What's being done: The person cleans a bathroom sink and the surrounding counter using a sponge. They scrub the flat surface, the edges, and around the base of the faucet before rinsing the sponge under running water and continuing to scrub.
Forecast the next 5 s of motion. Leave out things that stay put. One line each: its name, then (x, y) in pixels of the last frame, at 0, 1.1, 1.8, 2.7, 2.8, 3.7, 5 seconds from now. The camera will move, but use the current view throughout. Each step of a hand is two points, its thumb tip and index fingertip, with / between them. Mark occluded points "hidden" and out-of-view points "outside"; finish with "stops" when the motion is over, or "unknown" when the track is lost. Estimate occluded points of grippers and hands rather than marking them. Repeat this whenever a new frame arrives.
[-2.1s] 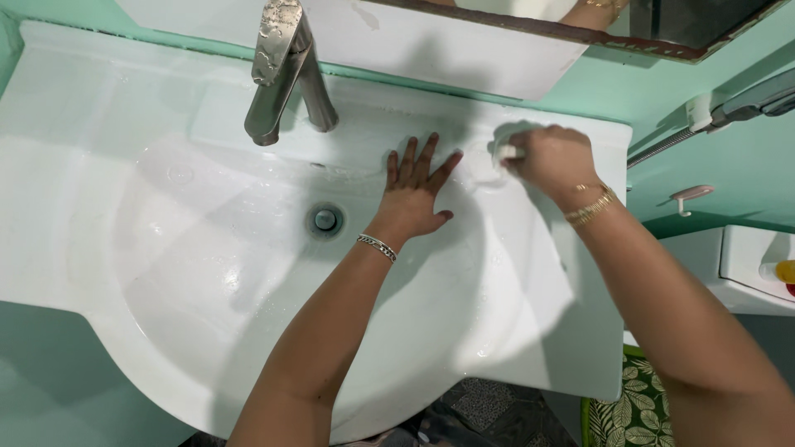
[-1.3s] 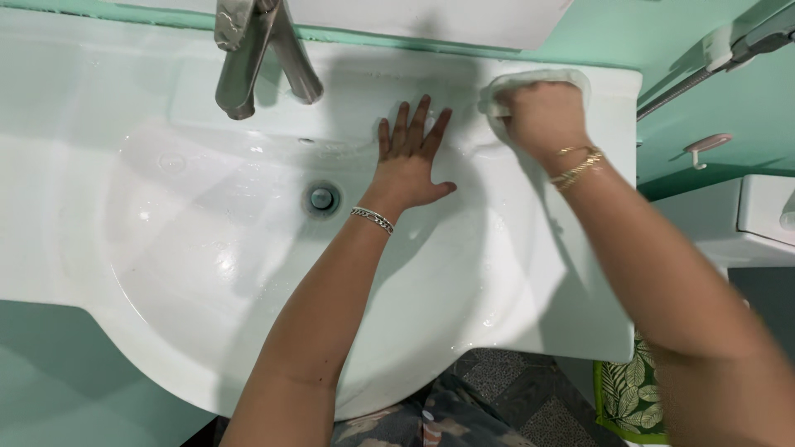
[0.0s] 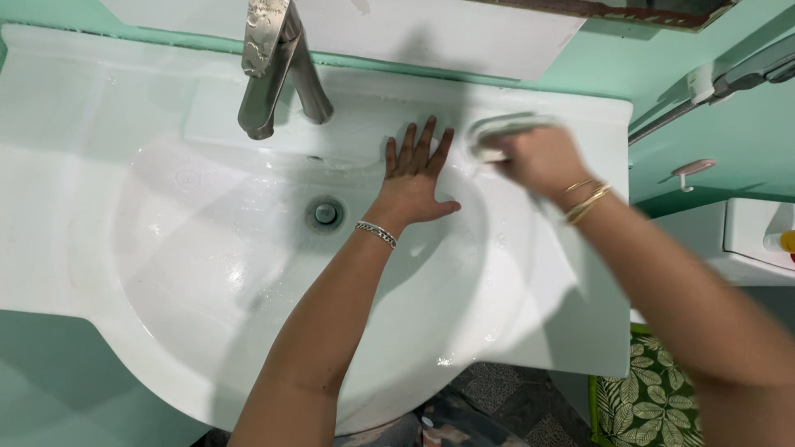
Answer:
white scrub sponge with handle: (503, 142) (466, 204) (447, 351) (428, 362) (452, 360) (578, 138) (538, 91)
left hand: (455, 211)/(449, 129) (375, 191)/(379, 125) (376, 284)/(384, 242) (362, 437)/(373, 344) (376, 437)/(389, 346) (562, 288)/(534, 218) (577, 254)/(554, 183)
right hand: (498, 160)/(491, 145) (461, 225)/(460, 212) (430, 364)/(436, 335) (417, 368)/(434, 352) (440, 364)/(457, 349) (563, 138)/(574, 132) (516, 96)/(529, 76)

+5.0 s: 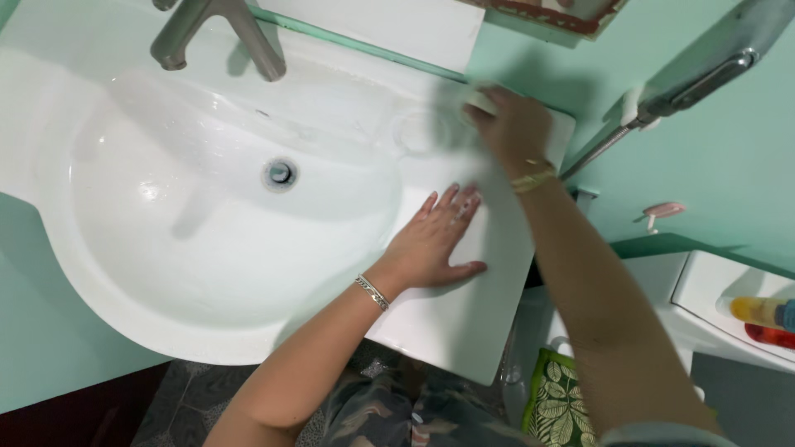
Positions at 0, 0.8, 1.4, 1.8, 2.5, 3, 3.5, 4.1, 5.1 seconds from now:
white scrub sponge with handle: (484, 108) (478, 236) (485, 212) (477, 227) (458, 340) (379, 322) (453, 363) (242, 315) (178, 279)
left hand: (482, 269)/(476, 196) (461, 235)/(467, 218) (462, 197)/(477, 187) (451, 216)/(470, 204) (431, 325)/(454, 317) (352, 311)/(369, 300) (423, 356)/(447, 342) (211, 314)/(224, 304) (114, 257)/(97, 222)
right hand: (462, 109)/(479, 93) (479, 251)/(486, 225) (502, 218)/(492, 191) (493, 231)/(482, 208) (476, 342)/(465, 313) (392, 329)/(377, 301) (469, 363)/(457, 335) (255, 316)/(253, 293) (179, 296)/(164, 262)

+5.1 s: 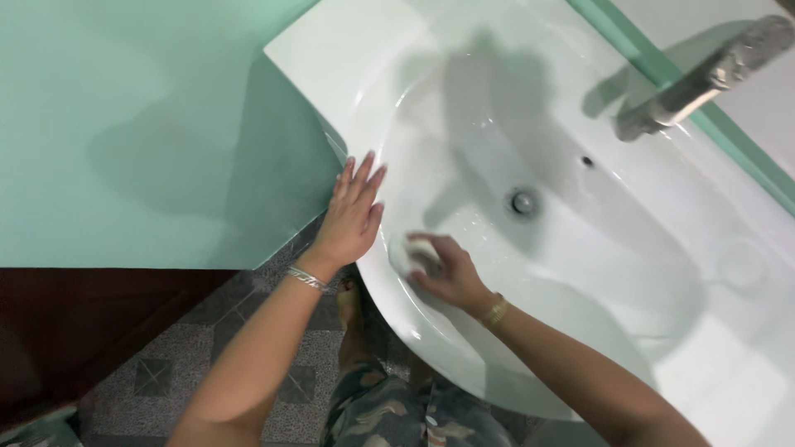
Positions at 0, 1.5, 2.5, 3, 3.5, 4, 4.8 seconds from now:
white scrub sponge with handle: (420, 257) (410, 182) (426, 177) (452, 136) (459, 116) (427, 131) (457, 108)
left hand: (380, 206)/(384, 166) (367, 163)/(381, 122) (369, 162)/(386, 121) (370, 161)/(387, 119) (372, 162)/(387, 122) (371, 158)/(384, 113) (365, 153)/(379, 107)
right hand: (413, 273)/(415, 234) (395, 195)/(408, 165) (412, 183)/(431, 159) (437, 136)/(459, 118) (435, 117)/(459, 102) (417, 131)/(436, 106) (431, 112)/(455, 97)

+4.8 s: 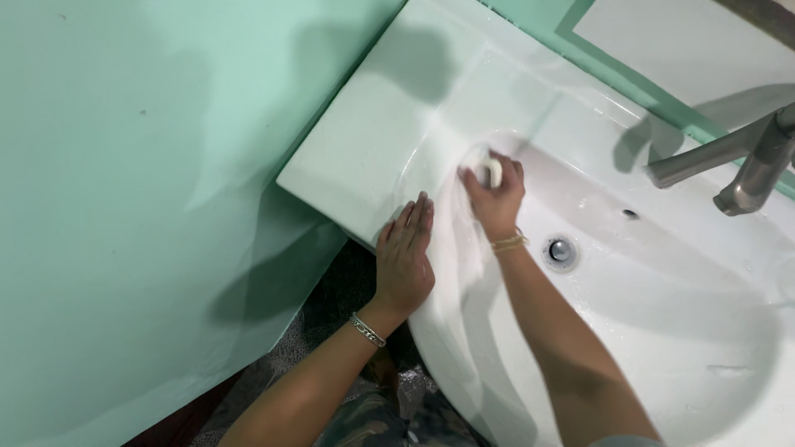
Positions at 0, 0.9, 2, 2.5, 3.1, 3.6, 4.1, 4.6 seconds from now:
white scrub sponge with handle: (488, 171) (470, 269) (456, 228) (436, 202) (451, 147) (523, 51) outside outside
left hand: (417, 249)/(426, 203) (411, 242)/(418, 199) (386, 198)/(400, 159) (389, 196)/(402, 156) (407, 188)/(405, 146) (421, 179)/(435, 137) (416, 137)/(420, 76) (419, 141)/(425, 83)
right hand: (460, 179)/(482, 159) (455, 284)/(457, 255) (450, 249)/(466, 215) (429, 219)/(445, 179) (439, 170)/(456, 130) (498, 58)/(543, 39) outside outside

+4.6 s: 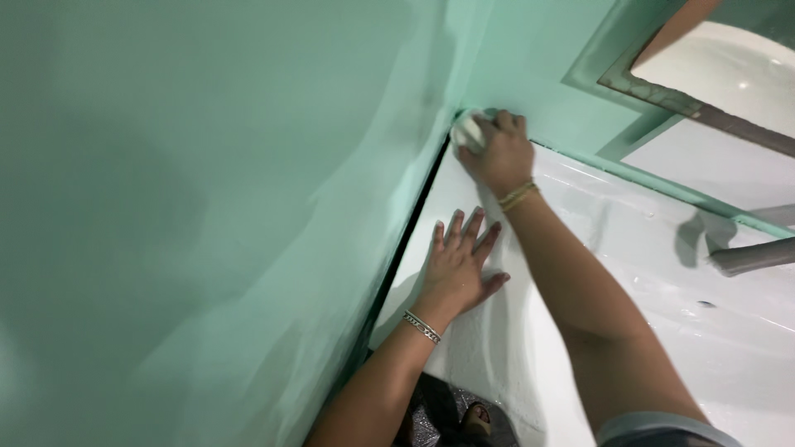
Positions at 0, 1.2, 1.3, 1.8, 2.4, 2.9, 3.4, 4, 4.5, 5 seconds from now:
white scrub sponge with handle: (471, 132) (632, 203) (672, 219) (661, 235) (677, 284) outside outside outside outside outside
left hand: (505, 277)/(495, 223) (534, 255)/(533, 220) (536, 254)/(535, 219) (536, 258)/(538, 224) (527, 271)/(547, 239) (750, 285)/(757, 253) (789, 248)/(793, 242) (778, 273)/outside (774, 278)/outside (771, 283)/outside
right hand: (465, 149)/(477, 115) (607, 210)/(646, 192) (649, 218)/(696, 207) (630, 234)/(662, 225) (656, 283)/(699, 276) (794, 364)/outside outside outside outside outside

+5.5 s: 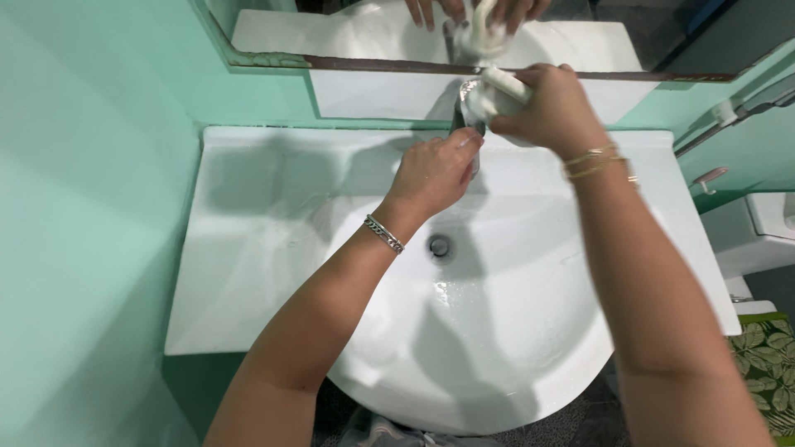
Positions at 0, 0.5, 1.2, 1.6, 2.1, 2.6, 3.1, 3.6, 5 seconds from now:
white scrub sponge with handle: (504, 99) (495, 112) (489, 102) (482, 105) (495, 109) (499, 122) (521, 147) (482, 149) (475, 148)
left hand: (466, 163)/(475, 146) (463, 168)/(473, 147) (465, 169)/(476, 151) (462, 168)/(473, 152) (463, 172)/(476, 153) (462, 169)/(472, 156) (463, 127)/(464, 128) (464, 105)/(472, 107) (455, 132)/(452, 124)
right hand: (498, 126)/(510, 84) (487, 137)/(511, 108) (482, 123)/(500, 90) (476, 122)/(499, 90) (483, 124)/(492, 89) (494, 146)/(515, 109) (513, 157)/(518, 133) (472, 165)/(490, 141) (489, 147)/(485, 141)

